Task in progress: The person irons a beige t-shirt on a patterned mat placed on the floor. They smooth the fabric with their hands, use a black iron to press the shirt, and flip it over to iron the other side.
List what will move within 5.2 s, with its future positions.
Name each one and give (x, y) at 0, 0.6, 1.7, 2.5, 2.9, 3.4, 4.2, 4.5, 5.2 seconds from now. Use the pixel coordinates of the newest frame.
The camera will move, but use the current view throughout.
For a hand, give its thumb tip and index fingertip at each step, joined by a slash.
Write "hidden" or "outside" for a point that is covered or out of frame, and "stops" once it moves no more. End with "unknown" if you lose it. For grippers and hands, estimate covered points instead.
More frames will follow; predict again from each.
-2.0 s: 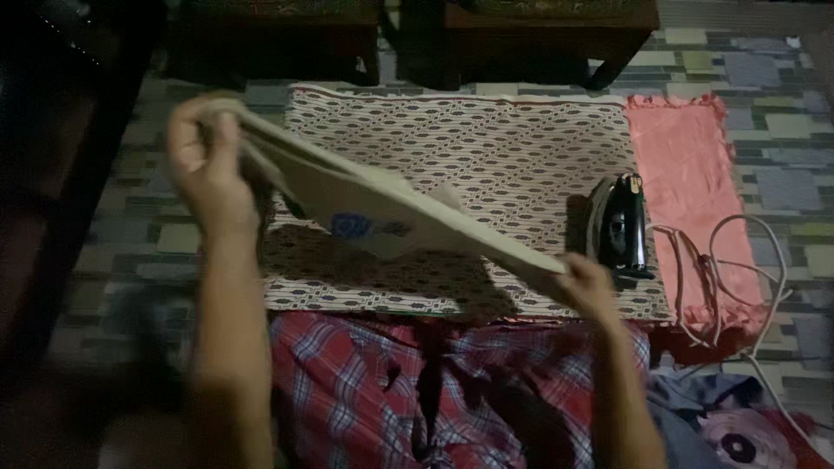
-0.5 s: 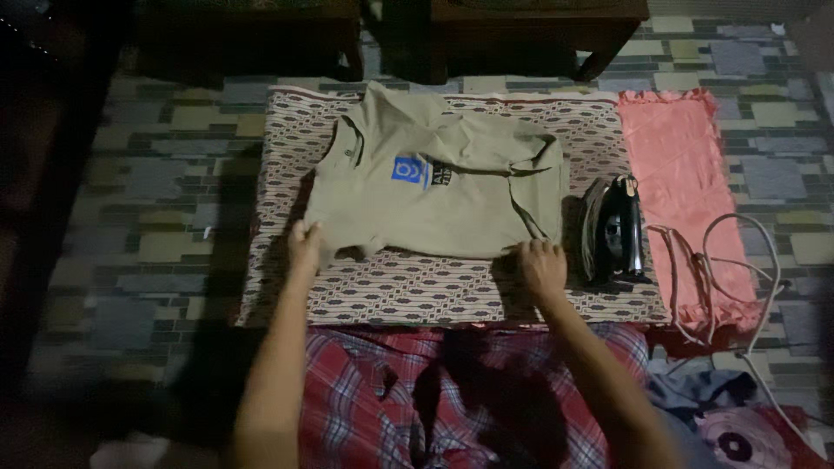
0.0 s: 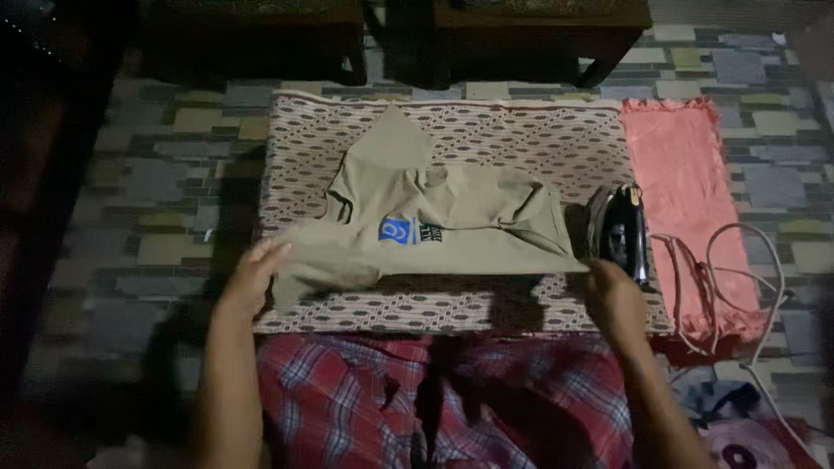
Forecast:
beige t-shirt: (430, 224) (445, 35) (445, 224) stops
black corded iron: (618, 234) (618, 234) (618, 234) (618, 234) (621, 231) (604, 234) (568, 266) (580, 270) (446, 273)
left hand: (286, 247)/(293, 240) (249, 13)/(233, 5) (326, 299)/(317, 300) (451, 307)/(450, 278) (512, 301)/(512, 293) (474, 300)/(477, 287) (439, 312)/(434, 303) (438, 312)/(435, 300) (391, 303)/(392, 290)
right hand: (590, 274)/(588, 261) (671, 22)/(669, 8) (566, 298)/(566, 290) (522, 274)/(536, 251) (608, 237)/(631, 226) (580, 231)/(596, 218) (558, 249)/(577, 234) (569, 248)/(586, 235) (443, 261)/(453, 236)

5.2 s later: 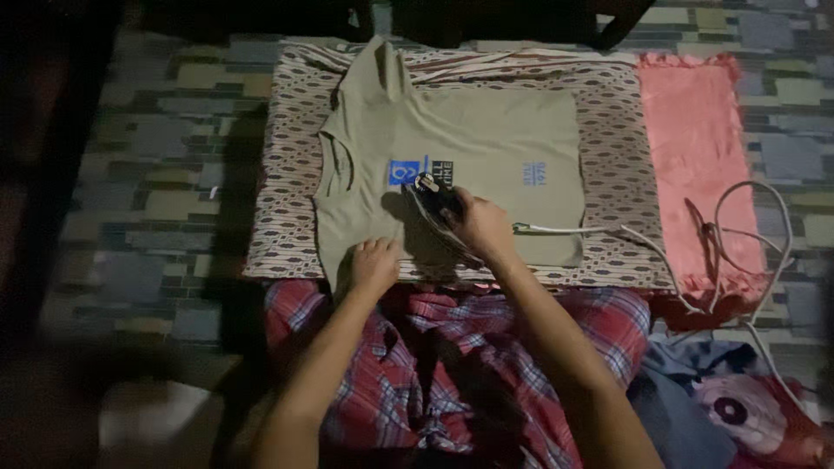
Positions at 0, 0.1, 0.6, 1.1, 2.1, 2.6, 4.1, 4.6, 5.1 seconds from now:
beige t-shirt: (451, 172) (451, 172) (449, 176) (440, 174) (449, 175) (439, 175) (450, 193) (450, 187) (451, 186)
black corded iron: (444, 212) (434, 219) (412, 213) (395, 223) (348, 222) (359, 223) (445, 147) (412, 138) (385, 129)
left hand: (392, 258)/(393, 246) (392, 261)/(392, 253) (334, 216)/(317, 208) (319, 219)/(312, 225) (328, 257)/(319, 253) (347, 257)/(331, 249) (352, 198)/(344, 191) (323, 156)/(314, 153) (317, 155)/(310, 152)
right hand: (445, 214)/(456, 189) (436, 225)/(440, 201) (419, 219)/(420, 193) (403, 228)/(402, 202) (353, 227)/(348, 203) (356, 229)/(360, 204) (449, 140)/(452, 117) (414, 134)/(418, 115) (385, 132)/(392, 112)

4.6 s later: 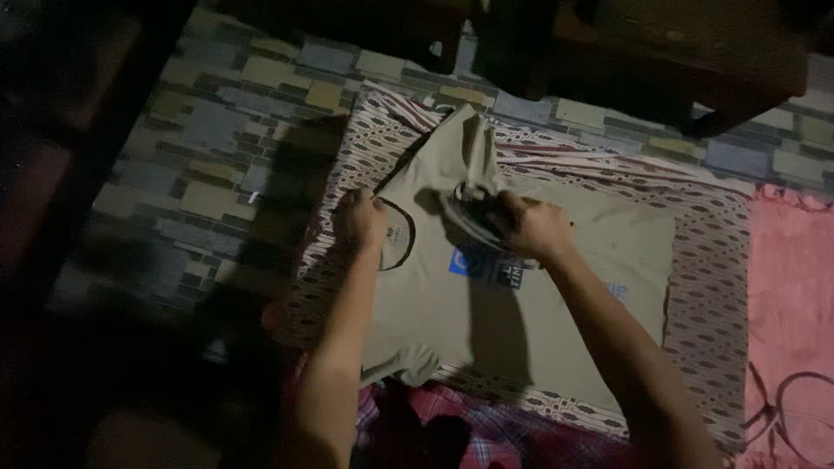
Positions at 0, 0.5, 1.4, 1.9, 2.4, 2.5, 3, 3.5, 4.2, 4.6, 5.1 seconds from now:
black corded iron: (487, 219) (460, 201) (435, 206) (430, 266) (424, 300) (415, 294) (428, 304) (591, 270) (553, 213) (534, 201) (531, 200)
left hand: (380, 200)/(370, 193) (373, 196)/(366, 189) (385, 213)/(374, 210) (372, 239)/(361, 233) (372, 268)/(356, 253) (375, 280)/(359, 259) (369, 284)/(346, 253) (462, 296)/(458, 276) (476, 237)/(469, 222) (462, 231)/(456, 216) (459, 238)/(451, 223)
right hand: (492, 217)/(500, 194) (459, 206)/(472, 182) (432, 205)/(445, 188) (424, 265)/(441, 245) (420, 302)/(436, 276) (411, 300)/(427, 274) (438, 313)/(447, 284) (598, 257)/(617, 250) (556, 207)/(569, 194) (539, 205)/(553, 184) (530, 197)/(551, 176)

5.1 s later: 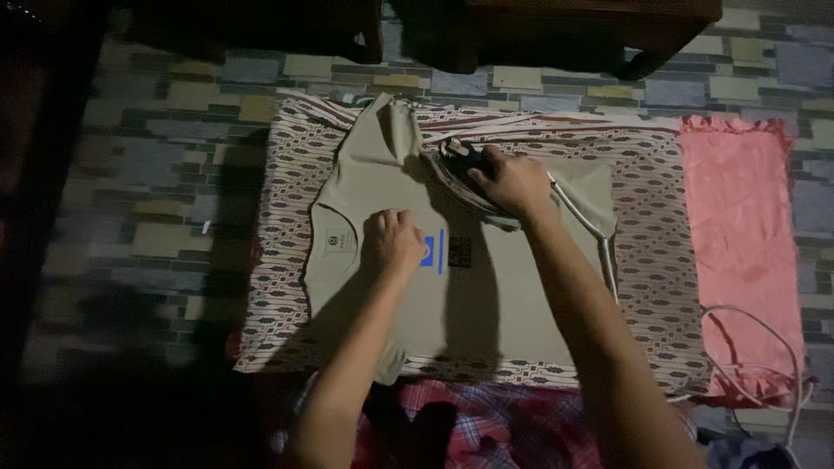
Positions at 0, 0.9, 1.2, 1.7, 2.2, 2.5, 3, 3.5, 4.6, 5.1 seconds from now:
black corded iron: (474, 180) (577, 221) (610, 240) (593, 198) (560, 215) (553, 187) (530, 223) (529, 212) (607, 207) (614, 217)
left hand: (415, 229)/(405, 216) (475, 253)/(470, 232) (498, 259)/(494, 239) (511, 262)/(508, 243) (503, 260)/(499, 244) (497, 264)/(491, 246) (484, 264)/(479, 245) (481, 263)/(477, 245) (506, 280)/(500, 259) (507, 278)/(501, 261)
right hand: (472, 177)/(490, 153) (580, 208)/(601, 202) (618, 224)/(635, 215) (604, 179)/(624, 178) (568, 199)/(581, 190) (562, 167)/(576, 163) (538, 209)/(553, 196) (534, 198)/(546, 185) (615, 185)/(637, 186) (622, 196)/(642, 199)

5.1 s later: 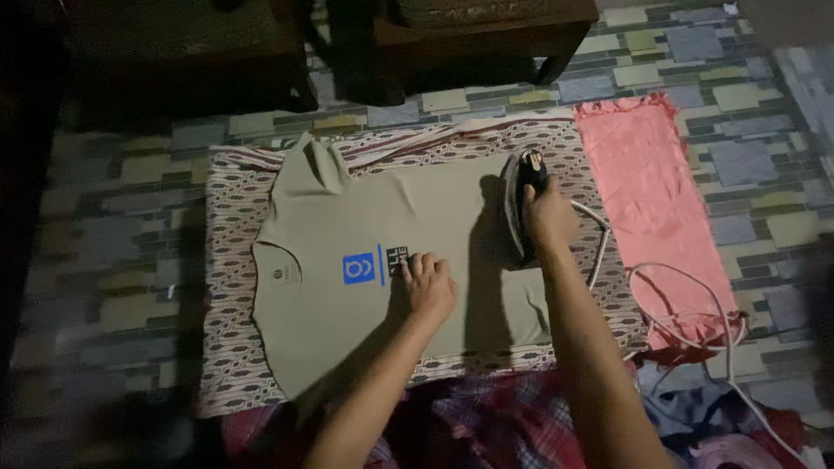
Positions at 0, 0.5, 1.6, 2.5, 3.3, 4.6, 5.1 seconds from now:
black corded iron: (528, 206) (527, 207) (478, 264) (542, 254) (502, 286) (533, 262) (474, 281)
left hand: (451, 282)/(443, 268) (447, 301)/(442, 284) (424, 332)/(418, 317) (438, 332)/(439, 321) (425, 340)/(424, 332) (423, 317)/(421, 303) (428, 317)/(424, 302)
right hand: (528, 186)/(548, 186) (528, 192)/(548, 190) (476, 268)/(496, 251) (545, 251)/(563, 232) (527, 291)/(525, 272) (541, 277)/(556, 265) (475, 285)/(487, 259)

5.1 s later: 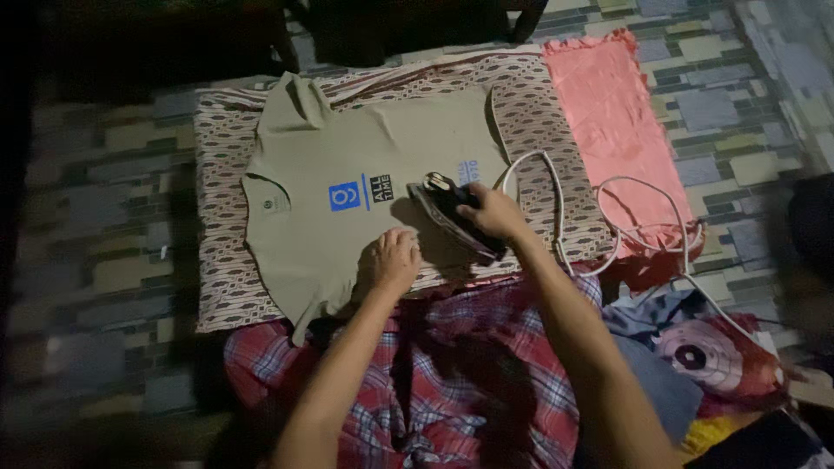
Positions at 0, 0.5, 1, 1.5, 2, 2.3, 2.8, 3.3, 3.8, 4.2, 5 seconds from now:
beige t-shirt: (384, 189) (384, 189) (384, 189) (384, 189) (384, 189) (384, 189) (386, 204) (376, 195) (360, 24) (371, 47) (403, 170)
black corded iron: (457, 212) (505, 170) (442, 160) (442, 136) (536, 134) (553, 135) stops
left hand: (416, 247)/(412, 235) (416, 240)/(412, 226) (412, 207)/(401, 192) (406, 207)/(395, 194) (375, 194)/(364, 174) (311, 174)/(298, 160) (274, 161)/(260, 156) (235, 141)/(238, 145) outside (209, 101)/(206, 96) (293, 264)/(288, 258)
right hand: (457, 208)/(468, 187) (506, 157)/(522, 144) (449, 158)/(444, 130) (439, 124)/(447, 99) (538, 114)/(556, 97) (505, 106)/(509, 81) (468, 122)/(458, 105) (498, 148)/(497, 135) outside (565, 89)/(569, 83) (549, 226)/(543, 216)

